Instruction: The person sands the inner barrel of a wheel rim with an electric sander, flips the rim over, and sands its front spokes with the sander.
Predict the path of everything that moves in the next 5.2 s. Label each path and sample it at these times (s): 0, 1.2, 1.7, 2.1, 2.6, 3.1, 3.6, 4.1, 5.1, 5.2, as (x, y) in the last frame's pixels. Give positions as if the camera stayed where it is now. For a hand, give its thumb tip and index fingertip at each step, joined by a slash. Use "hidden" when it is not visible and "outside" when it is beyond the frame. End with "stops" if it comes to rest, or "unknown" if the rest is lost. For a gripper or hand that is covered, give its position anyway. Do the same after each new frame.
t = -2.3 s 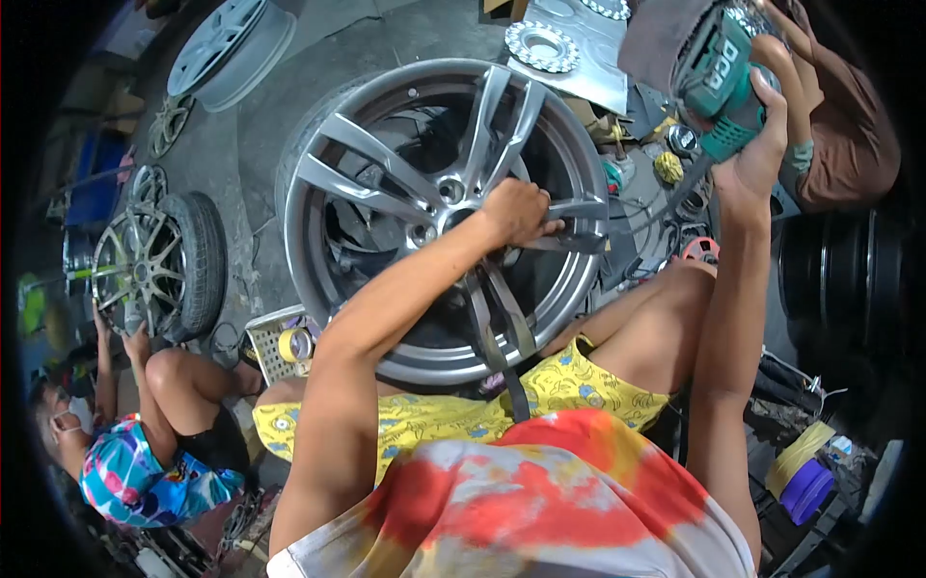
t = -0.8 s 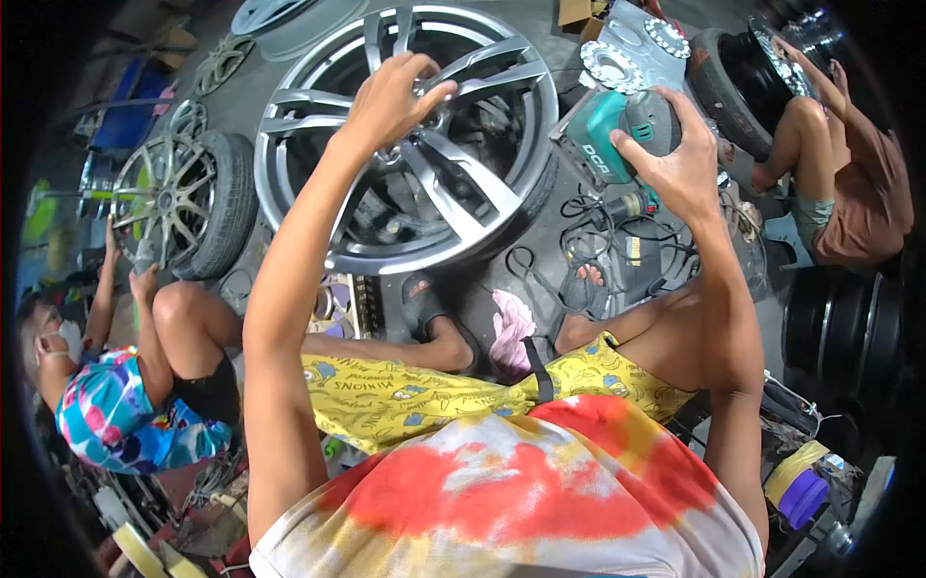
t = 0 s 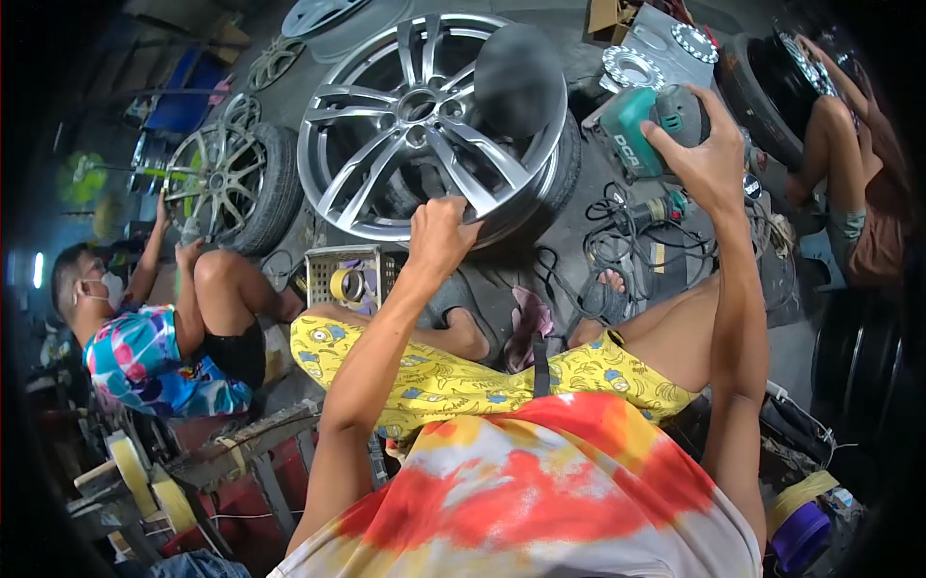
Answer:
silver double-spoke alloy wheel rim: (430, 127) (459, 121) stops
green electric palm sander: (650, 127) (530, 232) (478, 235) (460, 241) (471, 234) (498, 233) (449, 263) (464, 243) (470, 255) (495, 251)
left hand: (481, 217)/(465, 211) (416, 161)/(394, 171) (420, 166)/(402, 176) (418, 162)/(402, 179) (413, 161)/(403, 182) (410, 163)/(402, 181) (407, 167)/(392, 162) (457, 268)/(450, 230) (465, 292)/(463, 250) (490, 285)/(491, 242)
right hand: (651, 121)/(682, 85) (552, 245)/(527, 193) (506, 254)/(465, 198) (484, 254)/(446, 201) (494, 251)/(461, 194) (521, 257)/(492, 203) (453, 295)/(453, 232) (464, 282)/(490, 218) (462, 298)/(486, 247) (486, 285)/(515, 238)

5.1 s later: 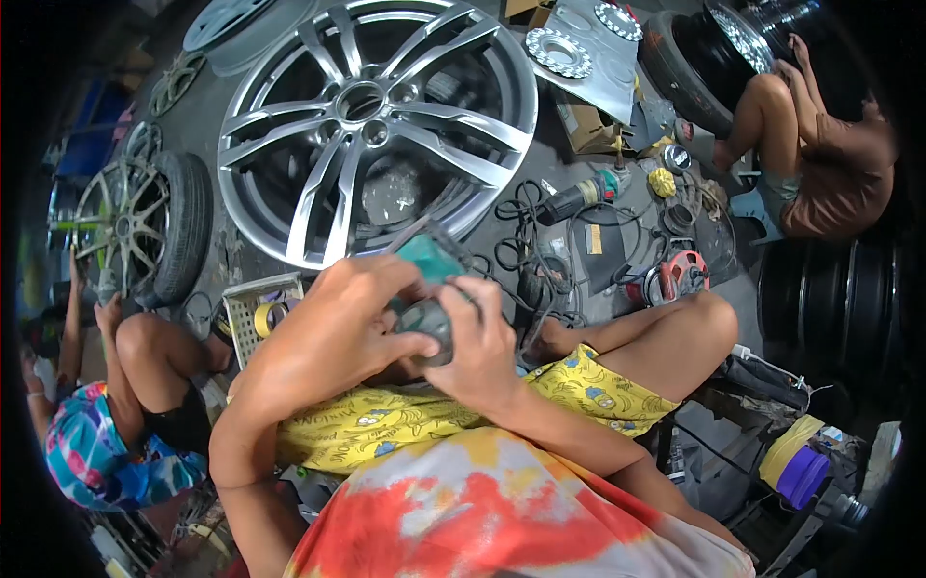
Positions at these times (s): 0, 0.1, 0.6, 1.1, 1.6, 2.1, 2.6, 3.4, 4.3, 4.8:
green electric palm sander: (425, 292) (455, 282) (448, 287) (462, 267) (452, 259) (453, 255) (474, 252) (485, 271) (501, 255) (473, 271)
left hand: (434, 342)/(421, 290) (462, 329)/(454, 275) (447, 334)/(450, 281) (307, 188)/(299, 185) (293, 211)/(286, 205) (293, 224)/(286, 216) (310, 235)/(304, 229) (347, 234)/(340, 226) (345, 231)/(338, 217) (353, 225)/(346, 206)
right hand: (418, 337)/(443, 278) (443, 318)/(477, 263) (440, 320)/(474, 264) (486, 291)/(484, 221) (494, 284)/(448, 217) (495, 279)/(438, 217) (499, 285)/(472, 219) (479, 287)/(533, 245) (492, 268)/(544, 214) (469, 279)/(517, 220)

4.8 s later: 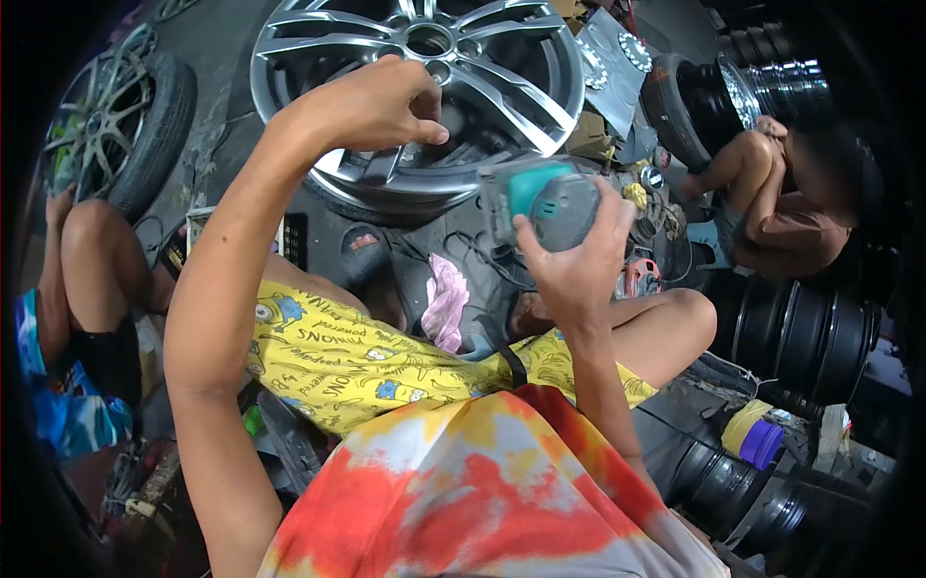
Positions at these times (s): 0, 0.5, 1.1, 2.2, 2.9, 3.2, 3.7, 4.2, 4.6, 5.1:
green electric palm sander: (543, 204) (565, 202) (589, 211) (577, 229) (559, 189) (529, 203) (530, 197) (528, 210) (497, 229) (576, 204)
left hand: (437, 132)/(425, 115) (450, 142)/(439, 126) (449, 199)/(414, 169) (402, 123)/(369, 111) (378, 120)/(342, 114) (384, 121)/(349, 118) (386, 126)/(354, 123) (385, 135)/(357, 131) (400, 135)/(371, 131) (401, 136)/(372, 132)
right hand: (534, 212)/(597, 170) (554, 208)/(617, 178) (573, 217)/(629, 202) (587, 263)/(601, 203) (583, 225)/(562, 161) (560, 241)/(537, 175) (555, 236)/(538, 165) (542, 251)/(550, 182) (484, 259)/(540, 217) (555, 218)/(619, 204)

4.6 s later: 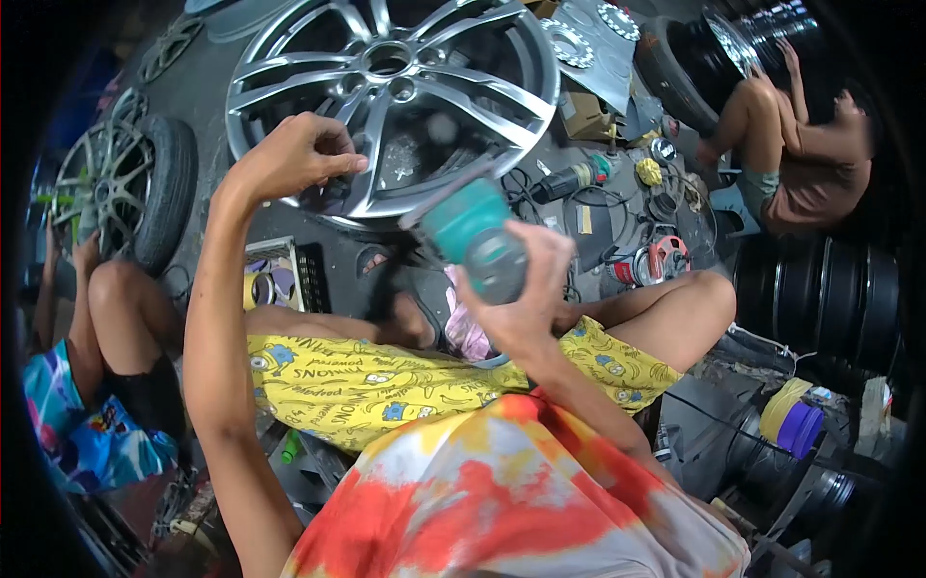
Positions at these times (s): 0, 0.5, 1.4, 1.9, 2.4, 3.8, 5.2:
green electric palm sander: (472, 236) (559, 194) (518, 208) (606, 212) (683, 139) (629, 170) (609, 201)
left hand: (364, 162)/(340, 162) (365, 162)/(340, 163) (326, 98)/(310, 78) (326, 102)/(309, 75) (537, 228)/(518, 163) (496, 244)/(491, 192) (358, 128)/(321, 136)
right hand: (467, 267)/(510, 217) (539, 212)/(605, 185) (512, 223)/(570, 170) (599, 215)/(651, 189) (680, 144)/(725, 118) (630, 192)/(653, 134) (609, 229)/(617, 170)

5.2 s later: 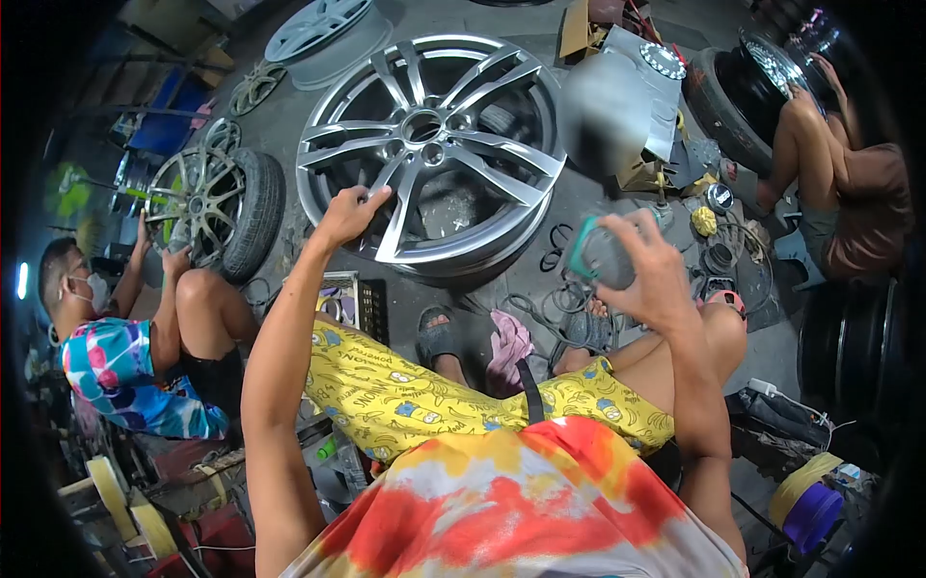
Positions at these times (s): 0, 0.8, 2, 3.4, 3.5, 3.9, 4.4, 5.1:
green electric palm sander: (600, 254) (576, 125) (567, 129) (583, 138) (583, 133) (573, 136) (570, 127) (582, 134)
left hand: (394, 190)/(371, 193) (383, 185)/(359, 187) (385, 185)/(360, 187) (381, 185)/(358, 190) (382, 185)/(358, 191) (380, 186)/(358, 188) (382, 186)/(359, 189) (387, 171)/(371, 167)
right hand: (605, 283)/(604, 222) (578, 131)/(588, 75) (561, 135)/(577, 81) (583, 148)/(604, 93) (589, 141)/(606, 90) (570, 138)/(593, 86) (569, 135)/(586, 82) (586, 139)/(610, 90)

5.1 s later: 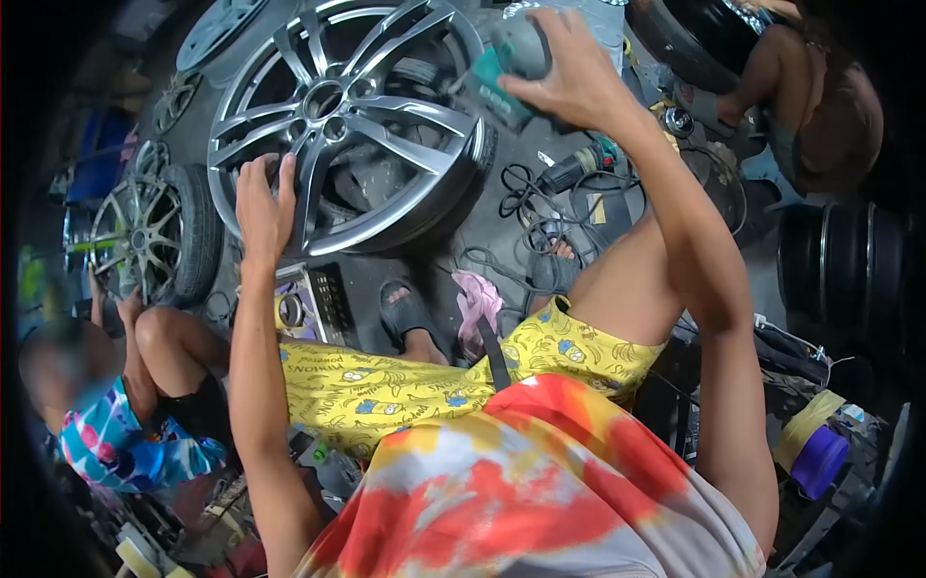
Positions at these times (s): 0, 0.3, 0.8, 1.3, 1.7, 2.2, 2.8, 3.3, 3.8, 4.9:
silver double-spoke alloy wheel rim: (343, 121) (348, 117) (349, 116) (340, 140) (327, 146) (325, 154) (351, 139) (347, 127) (341, 118) (308, 142)
green electric palm sander: (505, 66) (576, 145) (620, 135) (603, 128) (576, 109) (491, 141) (478, 151) (575, 115) (572, 118) (475, 99)
left hand: (296, 157)/(280, 157) (479, 167)/(460, 118) (506, 72)/(490, 42) (460, 142)/(459, 135) (466, 215)/(461, 189) (259, 147)/(258, 151) (227, 205)/(235, 225) (222, 176)/(223, 193) (215, 145)/(206, 163) (404, 156)/(374, 151)
right hand: (511, 71)/(534, 12) (580, 155)/(577, 91) (628, 145)/(634, 85) (615, 144)/(611, 81) (591, 123)/(587, 56) (534, 153)/(472, 100) (525, 147)/(456, 106) (603, 130)/(569, 76) (602, 135)/(567, 80) (479, 102)/(478, 27)

